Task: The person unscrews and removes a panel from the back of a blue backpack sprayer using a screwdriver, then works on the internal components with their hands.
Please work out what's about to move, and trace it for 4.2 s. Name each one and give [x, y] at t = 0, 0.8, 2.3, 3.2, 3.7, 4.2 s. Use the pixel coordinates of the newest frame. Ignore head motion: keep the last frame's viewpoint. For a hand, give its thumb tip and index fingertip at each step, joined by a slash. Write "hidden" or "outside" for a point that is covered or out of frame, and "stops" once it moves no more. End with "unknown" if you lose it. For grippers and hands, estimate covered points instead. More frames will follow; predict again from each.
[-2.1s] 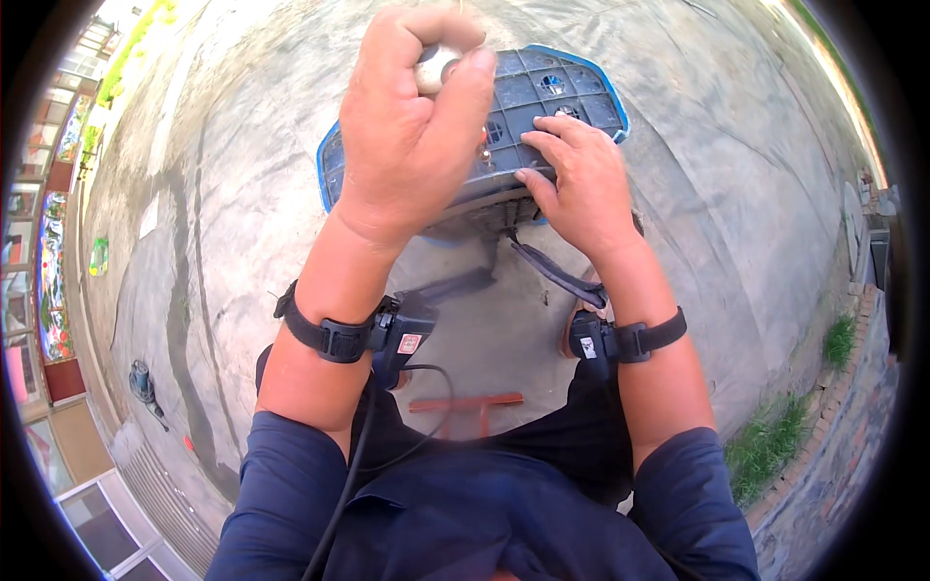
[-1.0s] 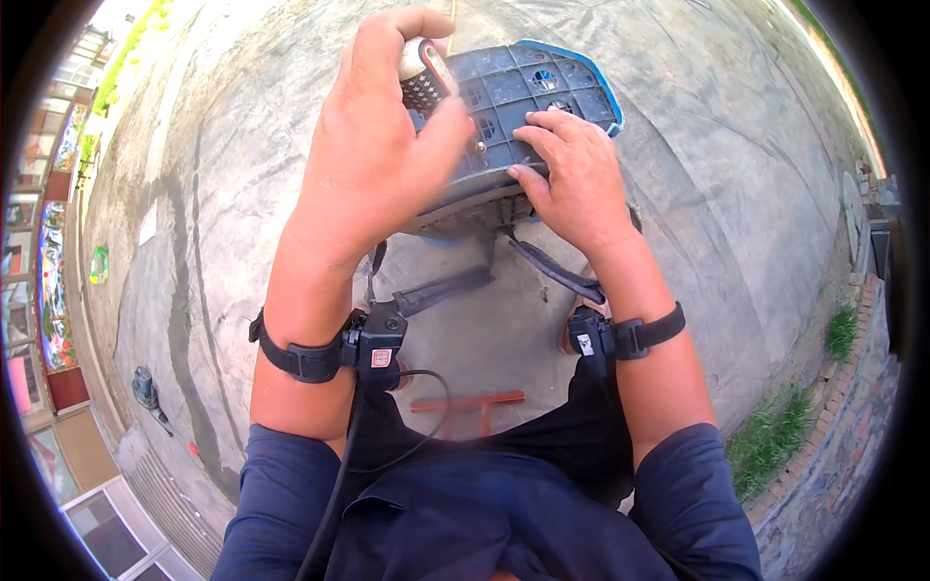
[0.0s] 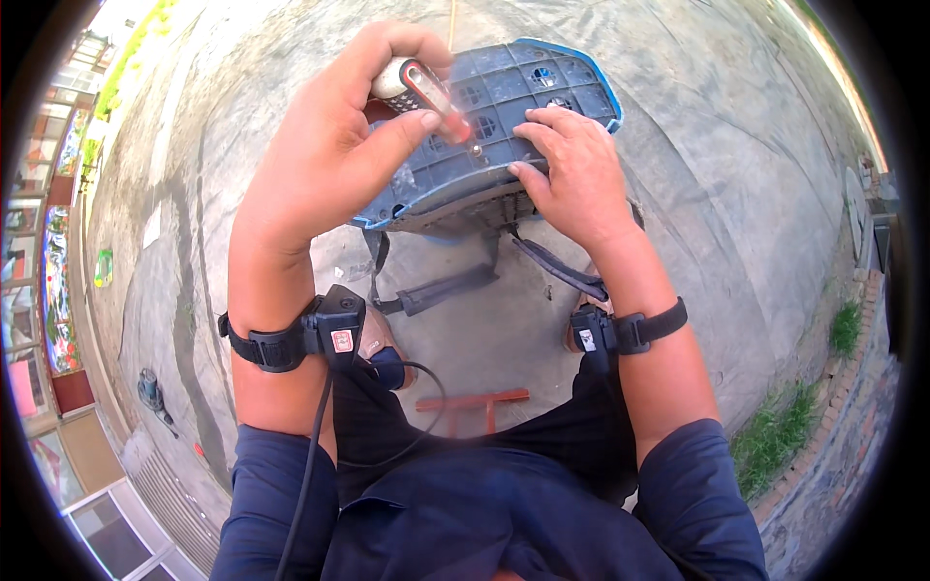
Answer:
stars-and-stripes screwdriver: [442, 113] [459, 118] [460, 85] [460, 91] [473, 100] [452, 89]
left hand: [431, 116]/[448, 63] [436, 129]/[469, 99] [482, 100]/[498, 20] [493, 95]/[505, 20] [492, 94]/[508, 16] [438, 90]/[462, 22]

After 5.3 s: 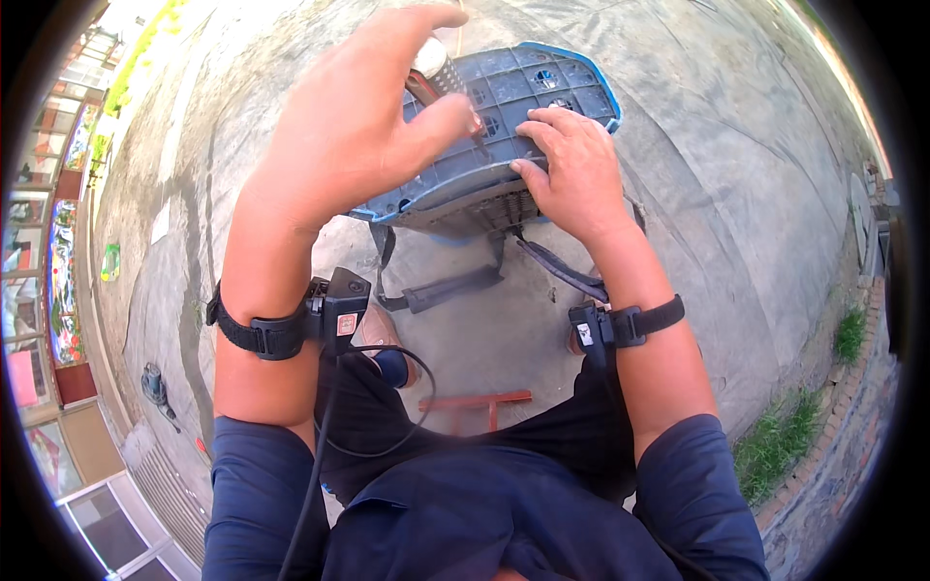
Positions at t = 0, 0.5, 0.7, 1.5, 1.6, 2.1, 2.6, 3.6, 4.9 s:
stars-and-stripes screwdriver: [448, 94] [448, 91] [448, 95] [456, 110] [452, 110] [449, 105] [448, 98] [317, 126] hidden
left hand: [447, 79]/[464, 20] [483, 104]/[489, 27] [473, 97]/[477, 26] [460, 87]/[463, 28] [443, 90]/[443, 35] [477, 93]/[462, 22] [453, 67]/[418, 23] [281, 82]/[258, 64] [425, 216]/[425, 204]

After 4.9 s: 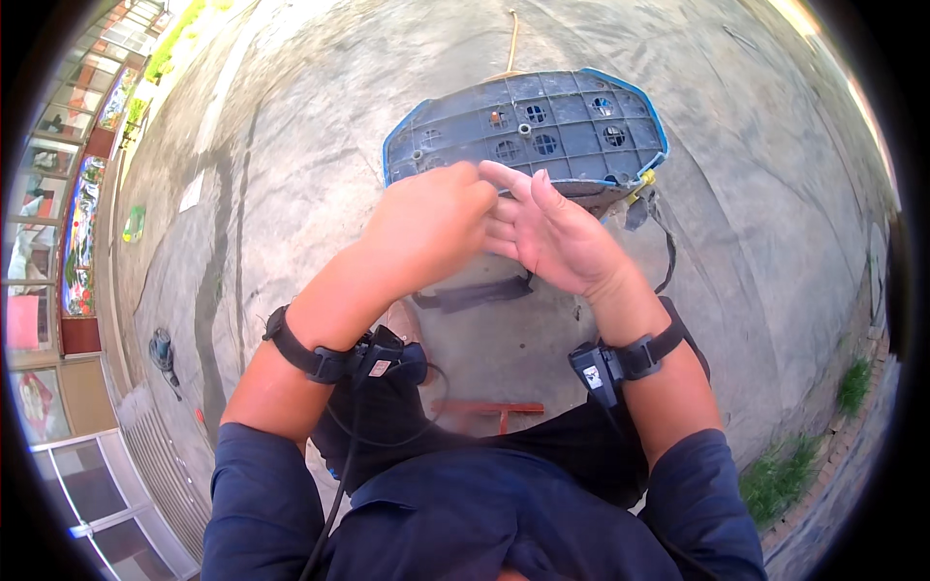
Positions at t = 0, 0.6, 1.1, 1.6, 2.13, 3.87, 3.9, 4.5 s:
stars-and-stripes screwdriver: hidden hidden hidden [547, 32] [599, 46] [614, 43] stops
left hand: [475, 223]/[476, 211] [435, 195]/[440, 189] [372, 135]/[368, 116] outside [612, 4]/outside [626, 6]/outside [630, 12]/outside [628, 9]/outside
right hand: [543, 166]/[474, 174] [520, 196]/[478, 168] [685, 131]/[680, 121] [637, 149]/[656, 129] stops

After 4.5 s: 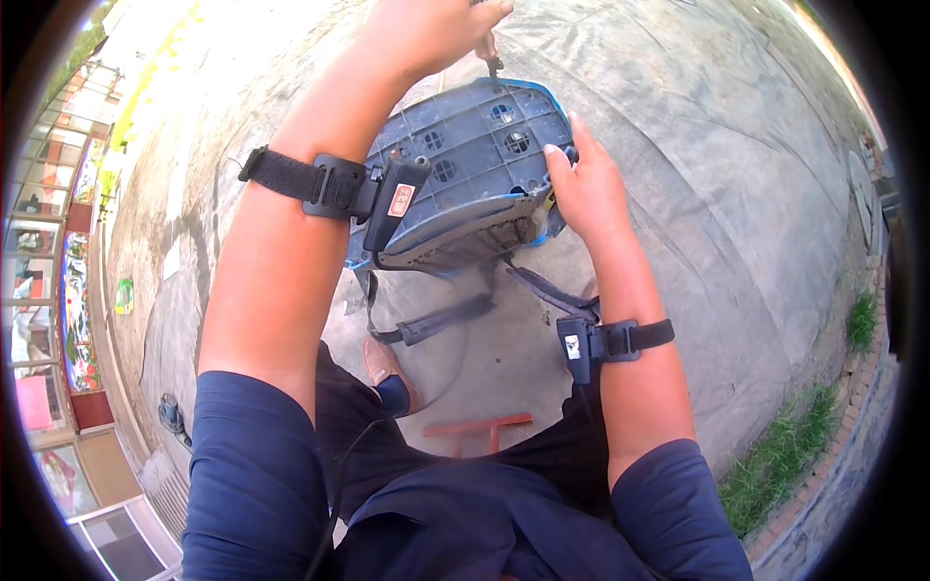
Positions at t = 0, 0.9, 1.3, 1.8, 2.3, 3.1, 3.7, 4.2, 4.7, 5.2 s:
left hand: [490, 6]/outside [503, 5]/outside [498, 3]/outside [510, 17]/outside [469, 3]/outside [483, 12]/outside [469, 6]/outside [485, 14]/outside [470, 15]/outside [479, 16]/outside

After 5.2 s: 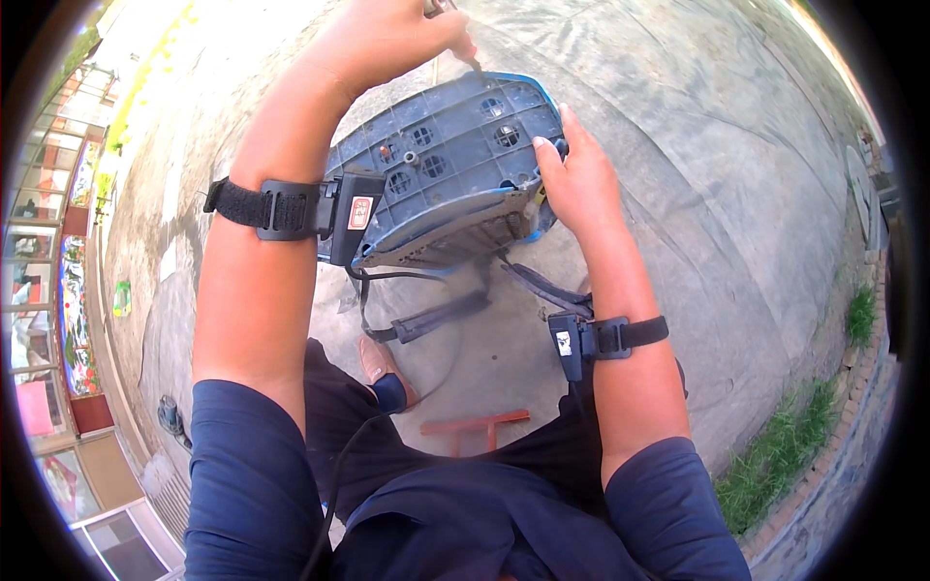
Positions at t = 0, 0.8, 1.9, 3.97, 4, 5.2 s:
stars-and-stripes screwdriver: [461, 44] [375, 46] [230, 203] [270, 230] [276, 229] [296, 231]
blue backpack sprayer with gray panel: [436, 166] [428, 167] [443, 173] [440, 172] [440, 172] [418, 192]
left hand: [464, 9]/outside [341, 26]/[323, 12] [198, 227]/[199, 222] [275, 231]/[265, 220] [283, 231]/[273, 221] [310, 225]/[297, 213]
right hand: [541, 143]/[567, 111] [539, 143]/[563, 111] [505, 71]/[504, 70] [435, 168]/[440, 145] [437, 169]/[440, 146] [435, 175]/[425, 156]

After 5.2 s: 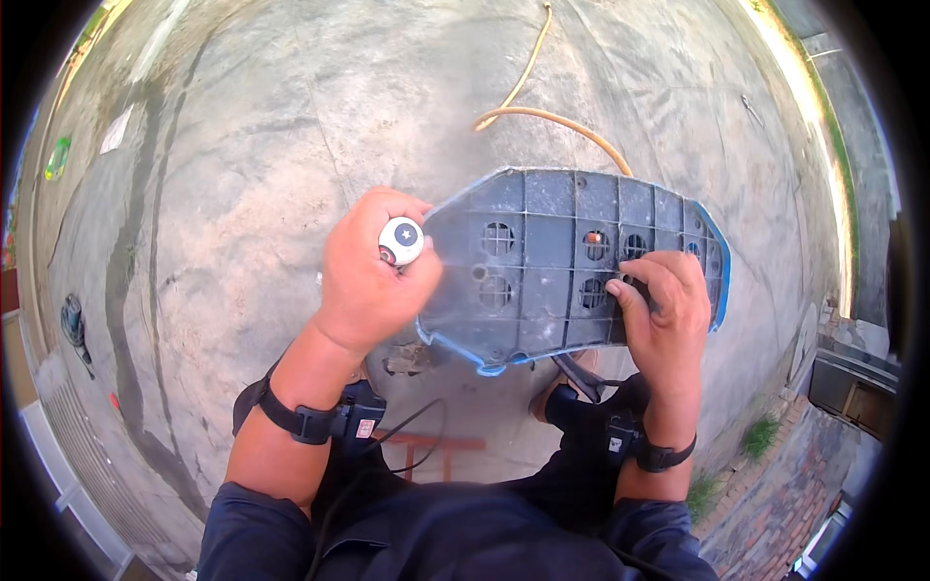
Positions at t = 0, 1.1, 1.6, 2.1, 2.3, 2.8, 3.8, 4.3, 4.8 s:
stars-and-stripes screwdriver: [398, 245] [387, 242] [353, 246] [355, 238] [350, 240] [359, 243] [429, 222] [391, 221] [371, 230]
blue backpack sprayer with gray panel: [564, 264] [571, 256] [550, 251] [550, 243] [547, 243] [557, 247] [583, 250] [568, 253] [573, 254]
left hand: [423, 245]/[415, 222] [425, 235]/[409, 220] [392, 235]/[377, 218] [395, 231]/[379, 213] [391, 231]/[375, 213] [402, 236]/[381, 215] [458, 222]/[454, 198] [437, 225]/[420, 205] [420, 206]/[389, 189]
right hand: [619, 285]/[634, 271] [625, 265]/[636, 253] [596, 270]/[611, 259] [597, 258]/[611, 250] [591, 265]/[608, 254] [607, 272]/[626, 265] [636, 269]/[650, 260] [620, 265]/[630, 256] [599, 305]/[628, 269]

